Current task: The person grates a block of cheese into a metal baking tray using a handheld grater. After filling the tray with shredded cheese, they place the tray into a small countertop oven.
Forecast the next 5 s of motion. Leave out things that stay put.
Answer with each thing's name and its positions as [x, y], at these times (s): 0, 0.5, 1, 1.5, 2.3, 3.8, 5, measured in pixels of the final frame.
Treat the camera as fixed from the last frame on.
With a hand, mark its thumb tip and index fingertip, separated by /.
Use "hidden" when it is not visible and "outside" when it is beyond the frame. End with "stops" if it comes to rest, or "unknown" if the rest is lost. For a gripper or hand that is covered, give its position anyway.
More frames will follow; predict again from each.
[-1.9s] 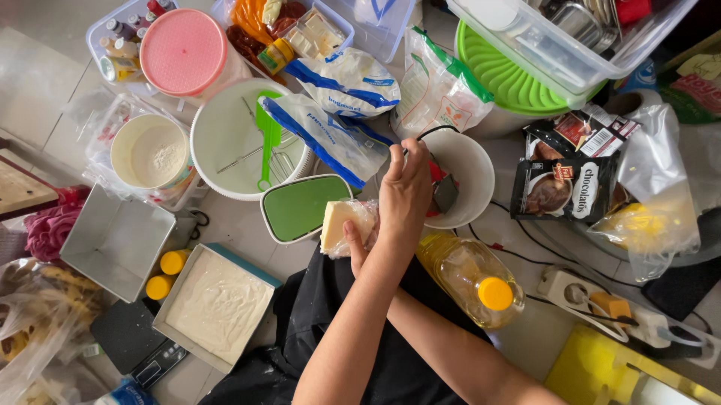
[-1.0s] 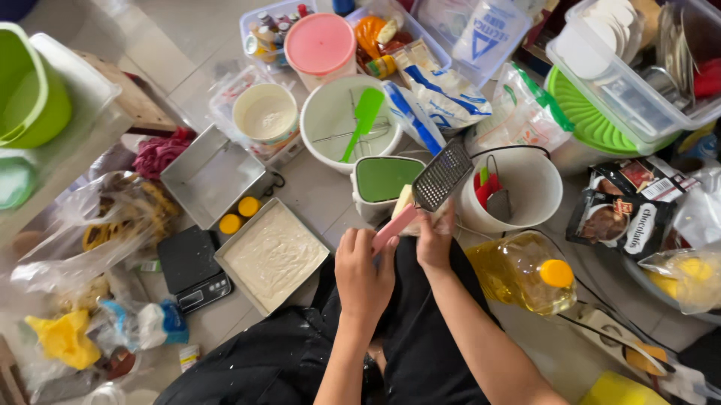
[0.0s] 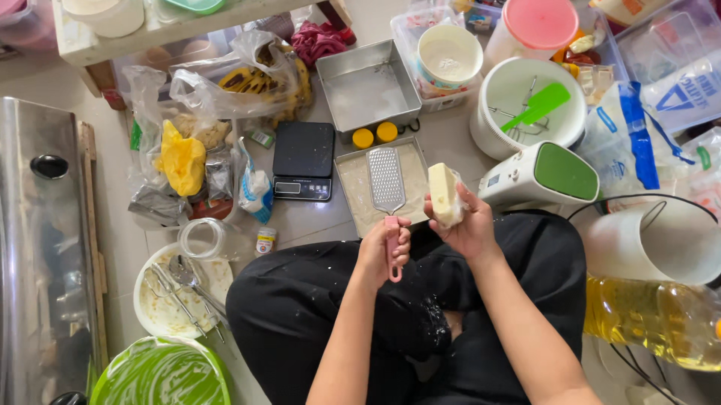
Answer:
metal grater with pink handle: [389, 200] [396, 189] [395, 184] [398, 181] [415, 190] [428, 198] [413, 174]
block of cheese in plastic wrap: [445, 195] [429, 190] [429, 193] [419, 200] [438, 206] [446, 196] [430, 162]
left hand: [399, 227]/[407, 221] [401, 221]/[402, 211] [405, 217]/[404, 205] [404, 212]/[404, 209] [414, 229]/[409, 206] [428, 242]/[423, 220] [416, 214]/[410, 193]
right hand: [459, 186]/[432, 189] [427, 177]/[430, 166] [428, 179]/[428, 175] [418, 187]/[421, 180] [434, 194]/[439, 187] [436, 183]/[446, 178] [423, 149]/[430, 146]

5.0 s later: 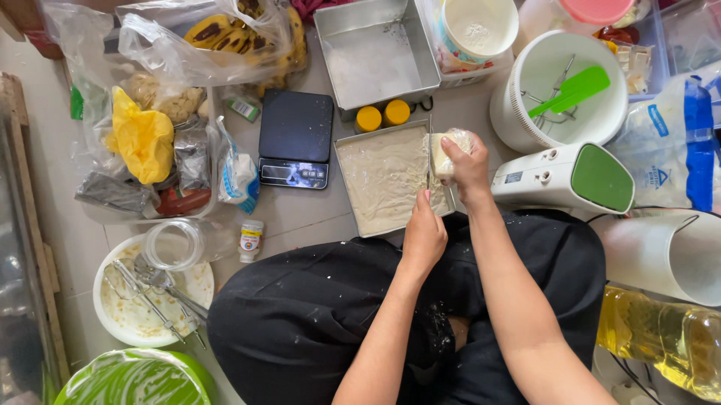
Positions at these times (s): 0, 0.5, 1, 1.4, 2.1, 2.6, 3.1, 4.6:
metal grater with pink handle: [429, 166] [431, 146] [413, 166] [419, 184] [413, 165] [401, 194] [403, 216] [370, 221]
block of cheese in plastic wrap: [449, 154] [457, 148] [453, 170] [440, 179] [432, 164] [430, 214] [419, 178] [387, 208]
left hand: [431, 215]/[425, 189] [433, 191]/[421, 164] [427, 214]/[411, 185] [431, 235]/[419, 205] [425, 210]/[412, 185] [417, 245]/[403, 219] [415, 266]/[403, 238] [388, 268]/[375, 243]
right hand: [444, 138]/[451, 134] [454, 132]/[461, 124] [443, 158]/[449, 148] [428, 168]/[437, 155] [423, 155]/[430, 144] [417, 210]/[423, 186] [415, 163]/[420, 156] [378, 193]/[383, 190]

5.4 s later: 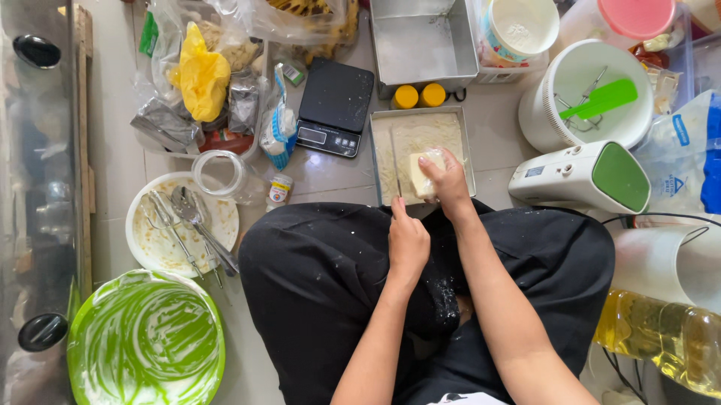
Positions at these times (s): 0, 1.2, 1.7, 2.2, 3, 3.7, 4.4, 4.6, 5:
metal grater with pink handle: [397, 177] [386, 127] [403, 132] [406, 126] [417, 130] [417, 127] [431, 171] [432, 174] [415, 153]
block of cheese in plastic wrap: [426, 173] [413, 126] [424, 146] [443, 108] [435, 139] [434, 128] [449, 174] [453, 160] [450, 157]
left hand: [409, 221]/[398, 197] [399, 172]/[389, 147] [411, 174]/[405, 151] [414, 172]/[405, 145] [418, 176]/[416, 150] [423, 173]/[418, 145] [432, 218]/[427, 189] [431, 222]/[426, 191] [421, 198]/[415, 171]
right hand: [420, 157]/[427, 148] [411, 110]/[414, 105] [415, 130]/[423, 121] [440, 90]/[446, 86] [427, 123]/[434, 114] [430, 112]/[435, 107] [439, 159]/[450, 153] [446, 144]/[454, 143] [447, 140]/[453, 137]

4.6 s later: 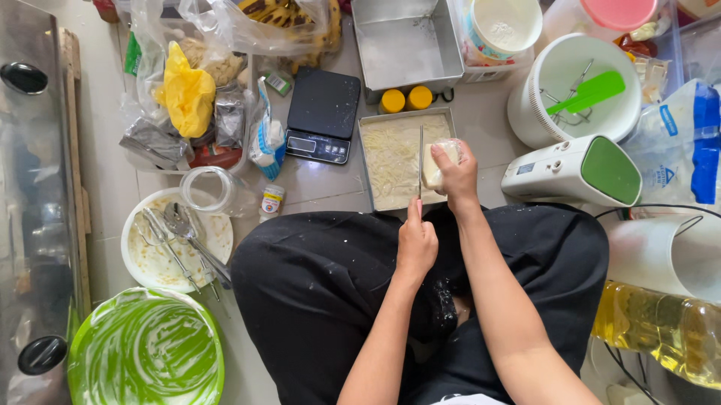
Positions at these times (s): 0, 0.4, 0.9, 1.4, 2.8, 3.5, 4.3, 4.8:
metal grater with pink handle: [420, 177] [403, 156] [386, 169] [385, 186] [425, 189] [438, 180] [451, 174] [457, 176]
block of cheese in plastic wrap: [440, 162] [438, 159] [418, 183] [412, 177] [445, 171] [456, 181] [472, 174] [475, 181]
left hand: [422, 225]/[416, 194] [412, 201]/[405, 174] [402, 214]/[389, 187] [400, 233]/[387, 207] [426, 236]/[421, 207] [438, 221]/[433, 195] [452, 226]/[446, 191] [455, 225]/[452, 189]
right hand: [433, 146]/[440, 144] [433, 142]/[439, 138] [407, 171]/[418, 154] [404, 159]/[409, 155] [446, 153]/[454, 152] [451, 162]/[457, 156] [459, 177]/[486, 152] [507, 160]/[468, 172]

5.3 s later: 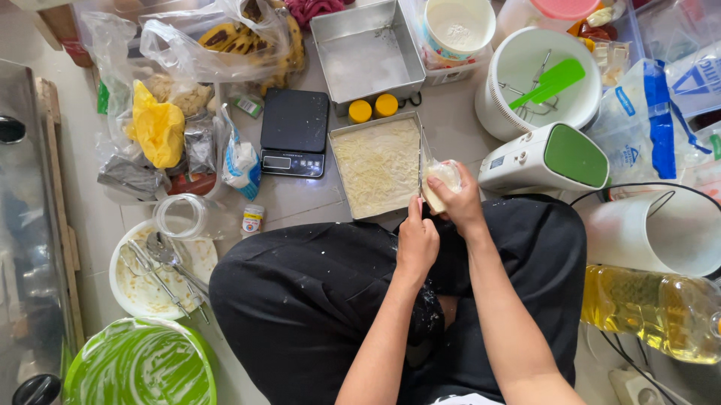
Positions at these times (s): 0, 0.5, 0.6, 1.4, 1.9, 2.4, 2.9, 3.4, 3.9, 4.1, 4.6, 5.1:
metal grater with pink handle: [420, 177] [410, 179] [409, 179] [394, 147] [399, 143] [403, 150] [404, 154] [403, 146] [408, 134] [418, 132] [421, 135] [409, 121]
block of cheese in plastic wrap: [439, 186] [426, 156] [435, 153] [425, 143] [431, 157] [435, 174] [447, 168] [456, 142] [443, 141] [435, 149] [438, 124] [427, 129]
left hand: [422, 223]/[418, 192] [414, 227]/[406, 197] [416, 225]/[407, 199] [401, 192]/[394, 165] [405, 192]/[399, 162] [408, 199]/[405, 169] [410, 200]/[405, 174] [418, 194]/[405, 166] [417, 179]/[408, 150] [424, 177]/[420, 152] [428, 180]/[420, 154] [419, 163]/[408, 136]
right hand: [430, 177]/[439, 163] [419, 145]/[427, 141] [430, 142]/[437, 137] [432, 125]/[428, 127] [424, 154]/[432, 137] [440, 151]/[440, 155] [456, 151]/[441, 152] [458, 130]/[463, 126] [440, 132]/[445, 126] [430, 140]/[434, 132] [435, 113]/[441, 109] [423, 121]/[429, 111]

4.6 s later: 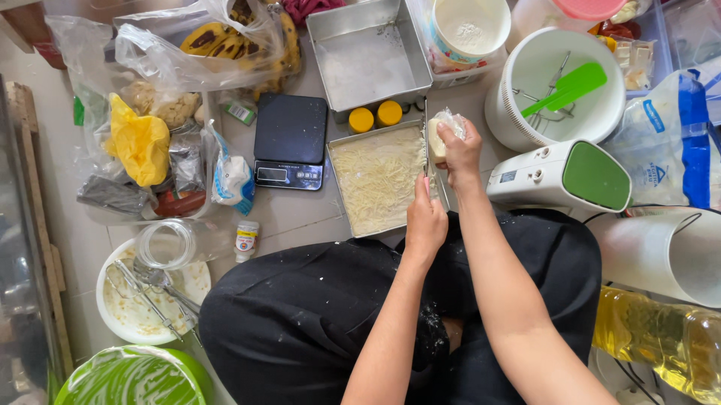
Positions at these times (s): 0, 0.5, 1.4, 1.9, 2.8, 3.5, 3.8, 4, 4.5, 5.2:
metal grater with pink handle: [426, 152] [413, 137] [385, 139] [399, 144] [430, 143] [434, 179] [449, 195] [451, 202] [421, 205] [415, 211]
block of cheese in plastic wrap: [444, 136] [432, 143] [406, 134] [429, 137] [450, 134] [467, 192] [468, 200] [474, 177] [439, 195] [438, 202]
left hand: [433, 202]/[424, 172] [423, 183]/[412, 153] [397, 188]/[385, 155] [410, 194]/[399, 158] [437, 194]/[428, 158] [442, 236]/[431, 196] [450, 256]/[442, 213] [451, 261]/[446, 219] [427, 261]/[419, 218] [427, 265]/[415, 226]
right hand: [440, 124]/[447, 119] [427, 135]/[434, 123] [402, 124]/[408, 113] [430, 125]/[436, 116] [450, 122]/[454, 116] [469, 180]/[474, 170] [459, 185]/[464, 178] [471, 164]/[479, 155] [438, 182]/[444, 172] [432, 192]/[438, 178]

